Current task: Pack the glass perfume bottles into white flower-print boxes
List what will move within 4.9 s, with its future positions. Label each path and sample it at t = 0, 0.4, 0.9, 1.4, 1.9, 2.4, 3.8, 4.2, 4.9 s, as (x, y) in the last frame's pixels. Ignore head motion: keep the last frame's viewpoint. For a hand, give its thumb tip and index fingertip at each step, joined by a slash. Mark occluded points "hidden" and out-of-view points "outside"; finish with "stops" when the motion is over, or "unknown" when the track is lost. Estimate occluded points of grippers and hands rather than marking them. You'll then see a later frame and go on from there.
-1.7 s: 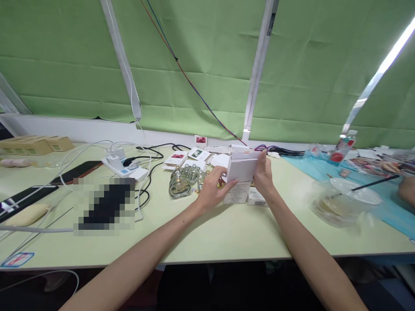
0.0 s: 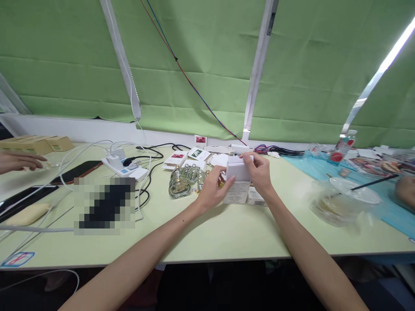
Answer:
white flower-print box: (237, 180) (237, 181) (237, 181) (237, 181) (236, 182) (236, 183) (236, 187) stops
left hand: (233, 178)/(230, 173) (232, 177)/(229, 168) (233, 177)/(230, 167) (233, 177)/(229, 168) (234, 178)/(226, 164) (234, 179)/(229, 166) (233, 177)/(231, 179) (232, 177)/(227, 183) (233, 181)/(233, 181)
right hand: (244, 153)/(239, 161) (242, 154)/(238, 163) (242, 155)/(238, 162) (241, 156)/(237, 164) (239, 158)/(236, 166) (238, 158)/(236, 167) (234, 167)/(240, 178) (233, 170)/(237, 181) (231, 174)/(237, 183)

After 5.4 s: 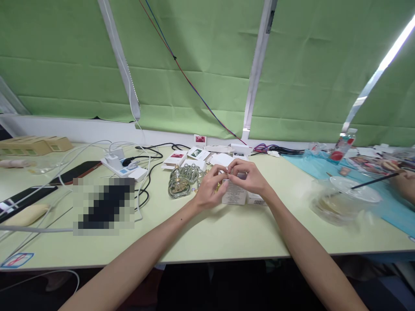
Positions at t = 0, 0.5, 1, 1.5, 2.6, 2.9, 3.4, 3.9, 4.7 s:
white flower-print box: (234, 190) (234, 190) (235, 190) (236, 190) (235, 187) (236, 187) (235, 187) (233, 183) (229, 172)
left hand: (228, 181)/(231, 183) (227, 177)/(228, 185) (231, 182)/(231, 183) (231, 181)/(232, 182) (225, 170)/(225, 177) (228, 173)/(228, 179) (226, 173)/(226, 180) (224, 171)/(224, 175) (224, 172)/(225, 173)
right hand: (228, 176)/(236, 183) (228, 177)/(235, 183) (231, 174)/(235, 182) (231, 171)/(234, 180) (229, 169)/(233, 177) (230, 169)/(233, 177) (229, 169)/(232, 175) (231, 167)/(229, 163) (229, 168)/(231, 147)

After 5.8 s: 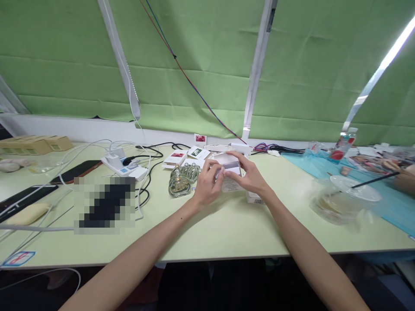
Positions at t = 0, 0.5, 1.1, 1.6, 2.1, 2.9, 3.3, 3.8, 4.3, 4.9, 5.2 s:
white flower-print box: (229, 171) (229, 171) (228, 169) (227, 166) (226, 162) (226, 161) (227, 160) (229, 159) (229, 165) stops
left hand: (223, 171)/(224, 172) (220, 170)/(224, 172) (219, 169)/(224, 169) (224, 171)/(224, 167) (230, 177)/(225, 168) (230, 175)/(224, 167) (230, 175)/(224, 161) (227, 175)/(224, 161) (229, 180)/(229, 169) stops
right hand: (226, 172)/(225, 153) (222, 182)/(223, 152) (224, 176)/(224, 152) (225, 174)/(226, 152) (224, 173)/(226, 149) (224, 174)/(227, 148) (226, 173)/(229, 146) (232, 171)/(231, 147) (240, 173)/(228, 153) (242, 173)/(227, 158) (242, 172)/(227, 159)

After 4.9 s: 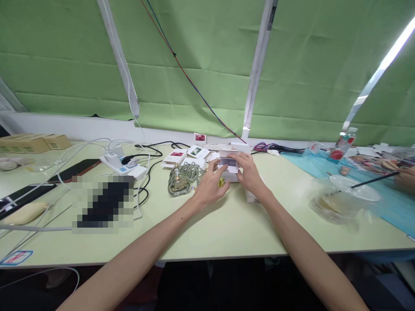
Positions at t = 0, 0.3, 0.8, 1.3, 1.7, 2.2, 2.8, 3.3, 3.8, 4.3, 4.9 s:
left hand: (227, 181)/(229, 168) (227, 181)/(230, 168) (227, 182)/(230, 166) (226, 183)/(230, 169) (226, 183)/(230, 172) (227, 181)/(230, 178) (231, 186)/(232, 189) (230, 185)/(231, 189) (226, 180)/(229, 175) (225, 178)/(233, 173) (221, 172)/(230, 173)
right hand: (241, 172)/(227, 157) (241, 172)/(227, 158) (242, 169)/(227, 157) (242, 170)/(231, 156) (242, 170)/(233, 160) (240, 171)/(233, 172) (240, 170)/(233, 167) (243, 170)/(237, 175) (241, 166)/(236, 160) (244, 166)/(238, 159) (249, 168)/(241, 156)

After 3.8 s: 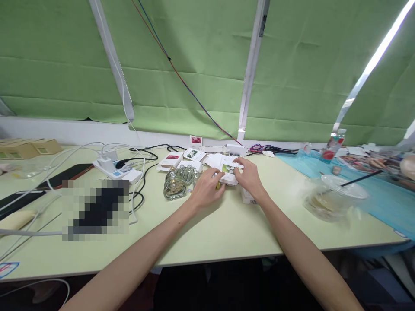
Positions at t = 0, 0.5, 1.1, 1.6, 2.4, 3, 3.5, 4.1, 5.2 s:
white flower-print box: (230, 170) (230, 170) (228, 169) (225, 170) (218, 169) (220, 172) (234, 164) (247, 180) (244, 180)
left hand: (222, 183)/(225, 177) (221, 180)/(229, 175) (217, 175)/(225, 176) (212, 171)/(220, 165) (204, 165)/(212, 157) (204, 165)/(210, 157) (204, 165)/(204, 157) (212, 170)/(214, 167) (214, 173)/(216, 169)
right hand: (237, 168)/(231, 162) (239, 168)/(233, 161) (244, 170)/(236, 158) (240, 175)/(232, 156) (222, 182)/(218, 162) (223, 188)/(213, 174) (227, 168)/(240, 148) (241, 182)/(250, 169) (245, 188)/(247, 175)

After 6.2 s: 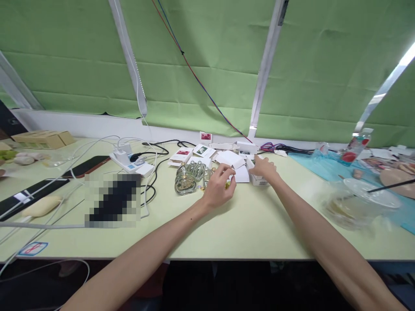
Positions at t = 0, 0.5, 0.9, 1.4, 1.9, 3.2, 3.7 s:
white box with barcode: (259, 181) (257, 180) (268, 177) stops
left hand: (233, 177)/(236, 177) (238, 189)/(243, 189) (238, 193)/(242, 196) (238, 196)/(241, 199) (238, 197)/(241, 200) (236, 196)/(235, 200) (236, 198)/(237, 202)
right hand: (249, 170)/(255, 158) (246, 166)/(252, 158) (228, 164)/(227, 155) (207, 167)/(202, 159) (208, 166)/(202, 158) (204, 158)/(205, 150) (205, 156)/(207, 146)

